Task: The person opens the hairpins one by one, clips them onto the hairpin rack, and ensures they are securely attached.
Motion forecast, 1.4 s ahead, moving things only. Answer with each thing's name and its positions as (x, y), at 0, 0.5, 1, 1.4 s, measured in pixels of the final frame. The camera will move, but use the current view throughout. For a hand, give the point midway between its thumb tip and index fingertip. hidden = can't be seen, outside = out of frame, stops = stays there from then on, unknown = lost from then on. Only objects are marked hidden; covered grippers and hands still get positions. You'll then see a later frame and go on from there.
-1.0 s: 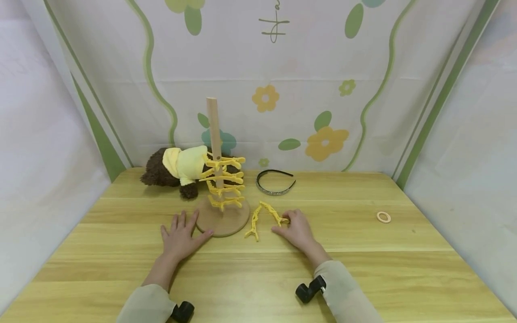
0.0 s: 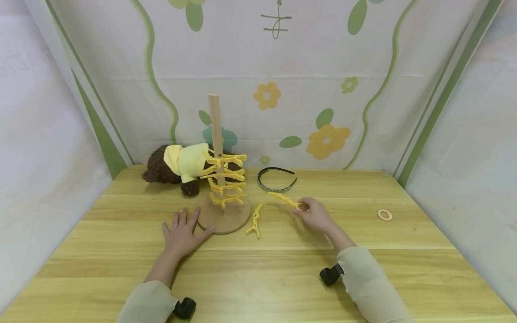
yellow hair clip: (286, 200) (289, 172) (282, 154) hidden
right hand: (295, 208) (302, 181) (298, 160) unknown

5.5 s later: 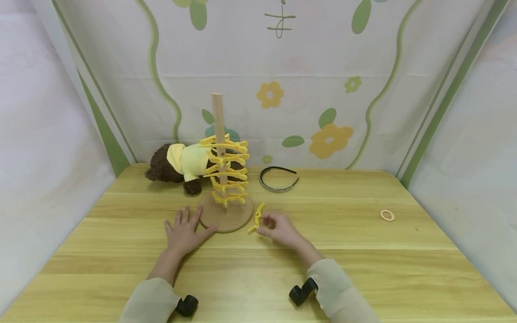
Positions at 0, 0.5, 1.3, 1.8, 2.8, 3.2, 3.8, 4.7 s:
yellow hair clip: (258, 217) (258, 216) (269, 214) (273, 214) (277, 211) (284, 206) (297, 181) hidden
right hand: (258, 227) (261, 229) (281, 219) (282, 218) (288, 217) (296, 211) (311, 184) unknown

